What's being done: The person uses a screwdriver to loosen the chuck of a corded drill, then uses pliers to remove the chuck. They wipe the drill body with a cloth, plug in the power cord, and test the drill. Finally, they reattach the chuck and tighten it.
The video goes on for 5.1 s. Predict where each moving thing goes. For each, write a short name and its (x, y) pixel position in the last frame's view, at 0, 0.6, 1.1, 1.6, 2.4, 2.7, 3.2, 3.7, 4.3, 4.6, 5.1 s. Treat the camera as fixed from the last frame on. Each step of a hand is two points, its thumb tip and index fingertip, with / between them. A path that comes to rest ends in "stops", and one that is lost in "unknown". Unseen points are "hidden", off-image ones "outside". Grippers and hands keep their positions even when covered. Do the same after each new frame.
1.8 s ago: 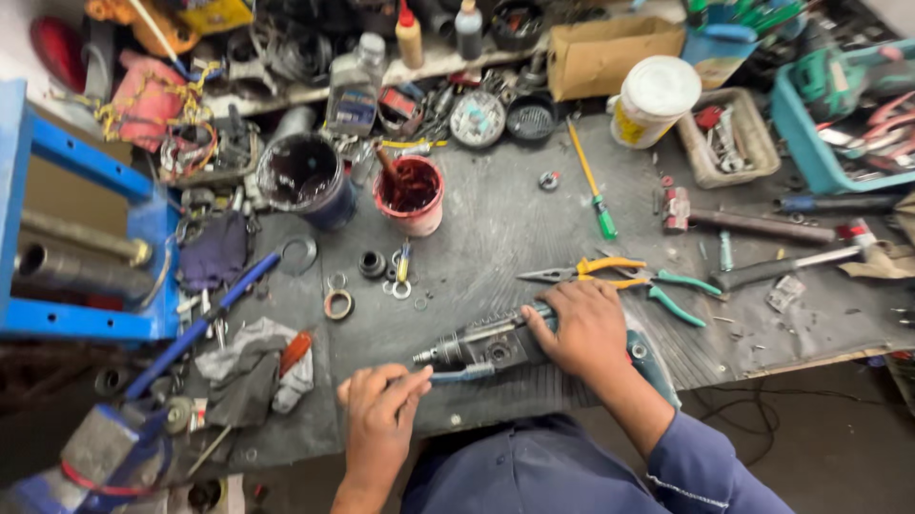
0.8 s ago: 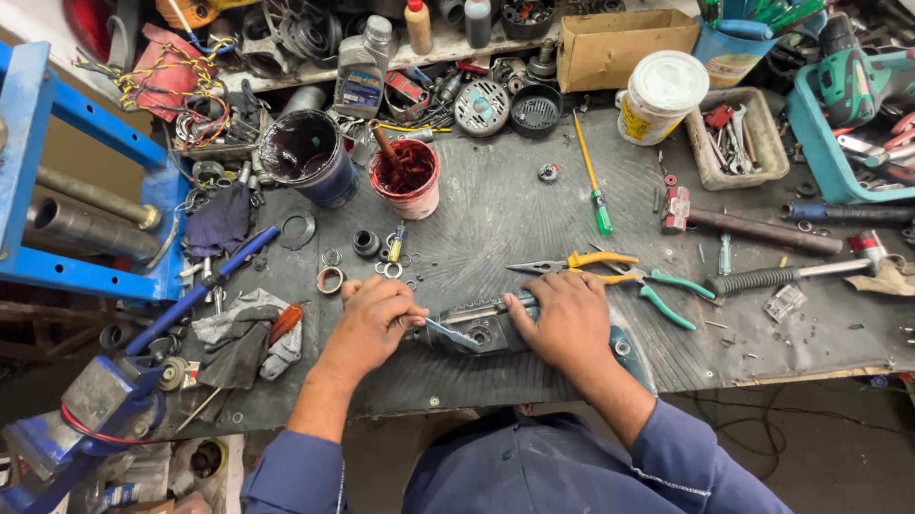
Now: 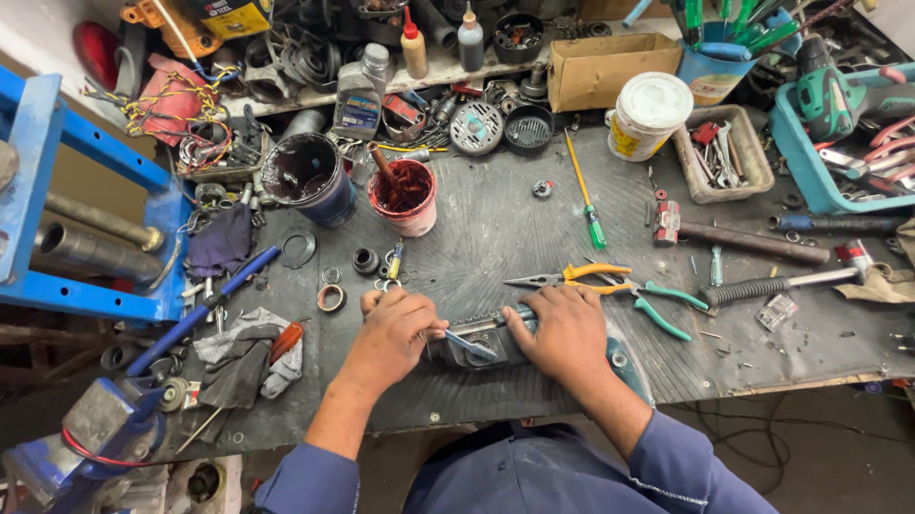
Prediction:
teal corded hammer drill: (526, 333) (525, 335) (523, 338) (523, 339) (517, 349) stops
blue toothbrush: (450, 336) (443, 318) (452, 316) (462, 323) (450, 323) (451, 331) (445, 322) (431, 330) (413, 345) (434, 337) (432, 342)
left hand: (431, 327)/(429, 324) (439, 317)/(436, 315) (442, 306)/(441, 310) (448, 310)/(447, 313) (442, 316)/(441, 323) (441, 322)/(441, 330) (433, 315)/(437, 323) (420, 320)/(416, 324) (402, 344)/(403, 345) (413, 326)/(416, 332) (406, 333)/(414, 336)
right hand: (506, 313)/(524, 301) (503, 313)/(523, 300) (502, 315)/(522, 303) (502, 317)/(523, 303) (503, 384)/(507, 311) stops

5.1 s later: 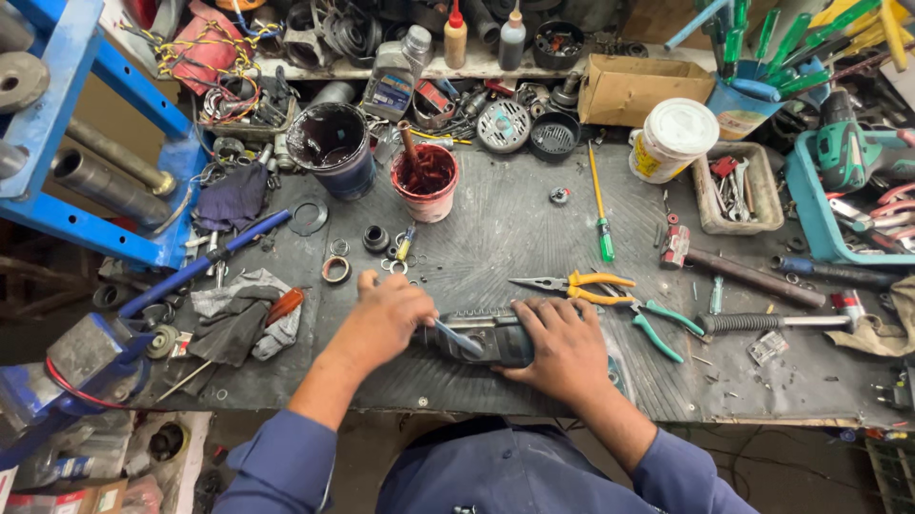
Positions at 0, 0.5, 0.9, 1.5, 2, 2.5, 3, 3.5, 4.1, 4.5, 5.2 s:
teal corded hammer drill: (519, 340) (518, 339) (521, 339) (521, 339) (521, 340) (520, 338) (515, 336) (509, 329) (501, 333) (507, 335) (528, 336)
blue toothbrush: (439, 326) (438, 334) (436, 325) (439, 328) (428, 324) (429, 317) (399, 304) (441, 305) (406, 309) (403, 296) (356, 314)
left hand: (415, 312)/(422, 317) (415, 317)/(419, 324) (419, 316)/(422, 317) (422, 317)/(425, 321) (418, 318)/(427, 325) (413, 308)/(416, 308) (391, 298)/(391, 299) (435, 308)/(426, 304) (387, 303)/(378, 301) (393, 306)/(403, 290) (345, 325)/(350, 307)
right hand: (500, 371)/(518, 301) (499, 370)/(517, 302) (500, 371)/(518, 301) (498, 372)/(516, 301) (498, 372)/(516, 301) (497, 370)/(515, 300) (489, 367)/(511, 297) (506, 313)/(512, 293) (505, 315)/(507, 293) (487, 328)/(507, 299) (577, 374)/(607, 322)

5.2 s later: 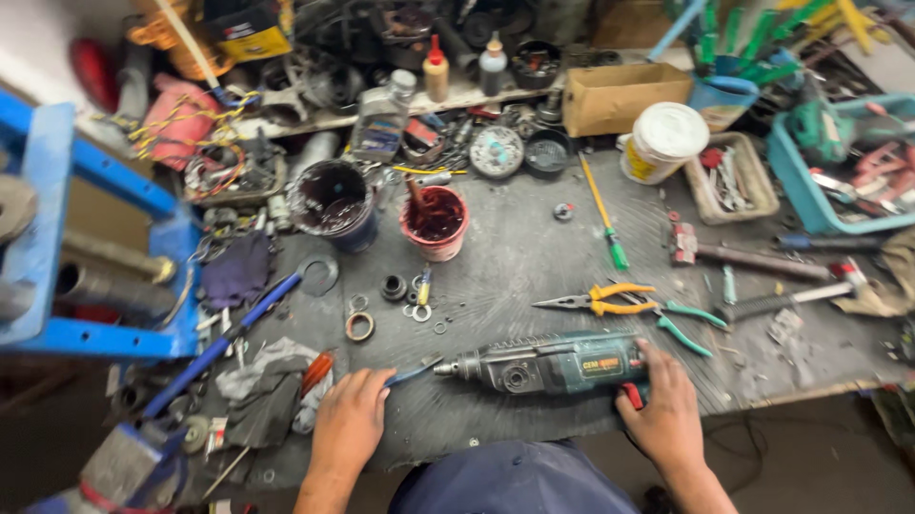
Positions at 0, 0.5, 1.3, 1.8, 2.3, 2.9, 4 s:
blue toothbrush: (396, 378) (402, 387) (374, 406) stops
left hand: (388, 392)/(389, 372) (424, 410)/(417, 385) (449, 386)/(438, 365) (452, 385)/(446, 363) (443, 386)/(445, 369) (447, 389)/(435, 376) (448, 389)/(440, 369)

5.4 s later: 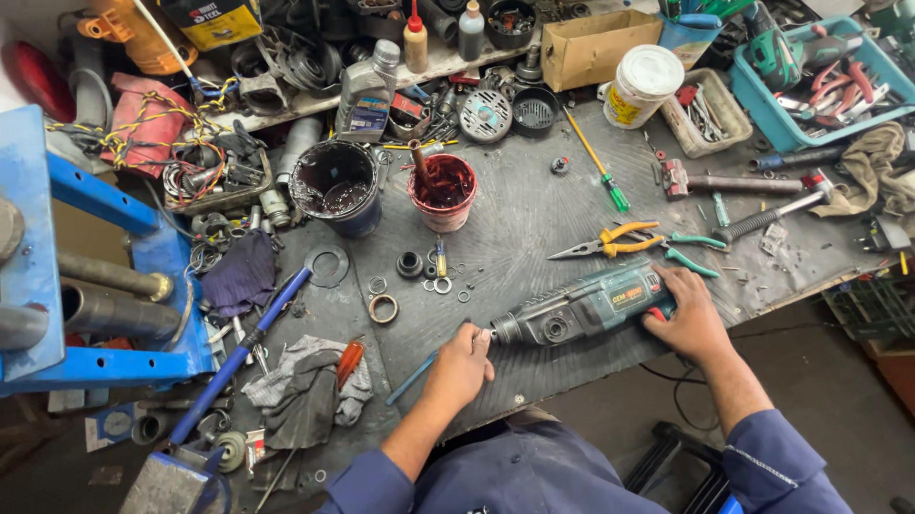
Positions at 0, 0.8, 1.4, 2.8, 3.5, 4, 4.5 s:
left hand: (486, 333)/(482, 346) (488, 330)/(483, 350) (473, 285)/(473, 286) (499, 342)/(496, 334) (497, 339)/(493, 333) (506, 344)/(503, 334) (504, 348)/(505, 335)

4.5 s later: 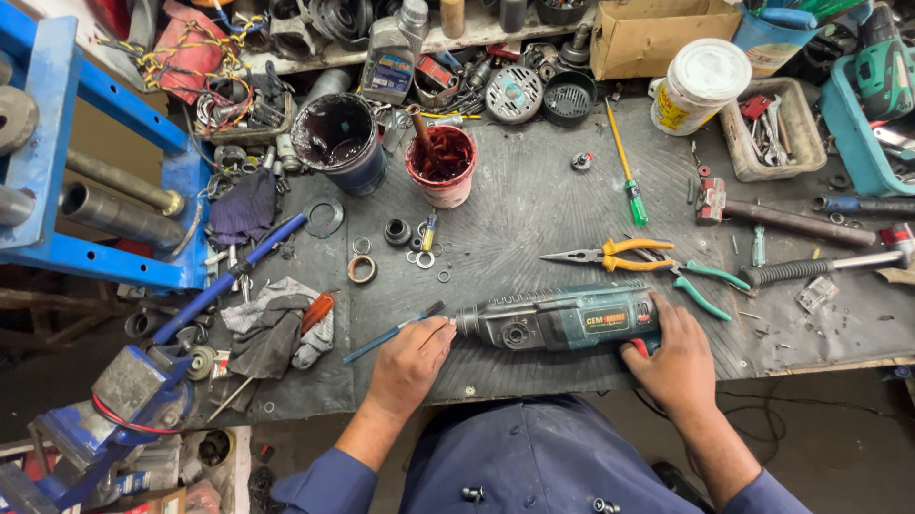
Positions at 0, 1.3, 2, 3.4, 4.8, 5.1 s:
dark grey cloth: (266, 340) (266, 340) (266, 340) (267, 333) (413, 370) (415, 401)
small black and red selector knob: (582, 161) (582, 161) (582, 161) (582, 161) (439, 364) (459, 385)
left hand: (449, 337)/(451, 324) (417, 353)/(416, 339) (416, 354)/(415, 342) (190, 328)/(187, 316) (387, 391)/(390, 383) (382, 425)/(374, 423)
right hand: (626, 346)/(653, 294) (618, 343)/(658, 284) (618, 344)/(665, 295) (542, 174)/(553, 114) (401, 407)/(411, 375) (418, 416)/(416, 413)

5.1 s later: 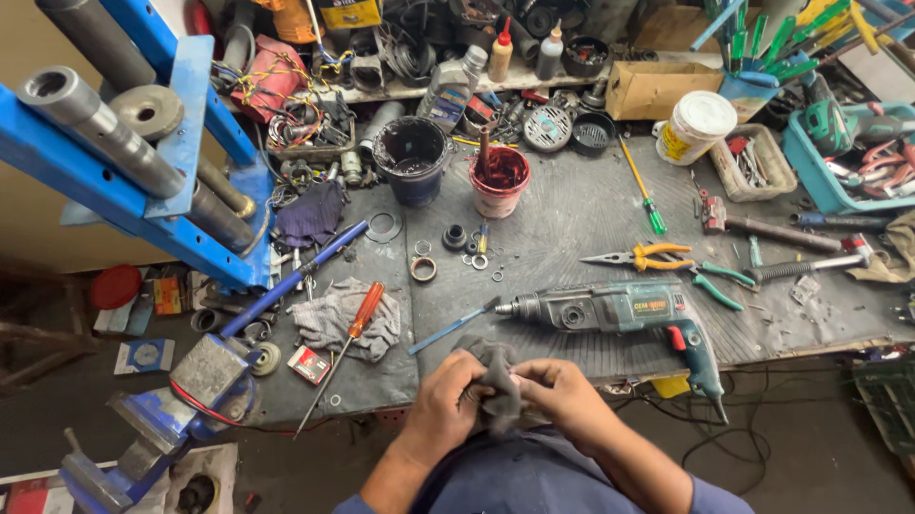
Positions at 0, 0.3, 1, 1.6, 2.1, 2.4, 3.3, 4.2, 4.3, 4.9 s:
dark grey cloth: (492, 380) (485, 377) (496, 386) (274, 308) stops
small black and red selector knob: (512, 378) (507, 380) (544, 376) (571, 348) (555, 348) (560, 340) (559, 327) (561, 326) (561, 326) hidden
left hand: (483, 386)/(480, 382) (469, 355)/(472, 351) (479, 372)/(473, 355) (470, 346)/(460, 322) (575, 346)/(565, 342) (584, 334)/(568, 331) (580, 312)/(562, 273) (583, 314)/(555, 271) (583, 314)/(554, 270) (575, 315)/(558, 272)
right hand: (511, 381)/(502, 383) (524, 382)/(512, 381) (559, 384)/(557, 369) (595, 352)/(591, 332) (589, 355)/(587, 320) (595, 340)/(596, 306) (585, 327)/(588, 298) (586, 323)/(587, 297) stops

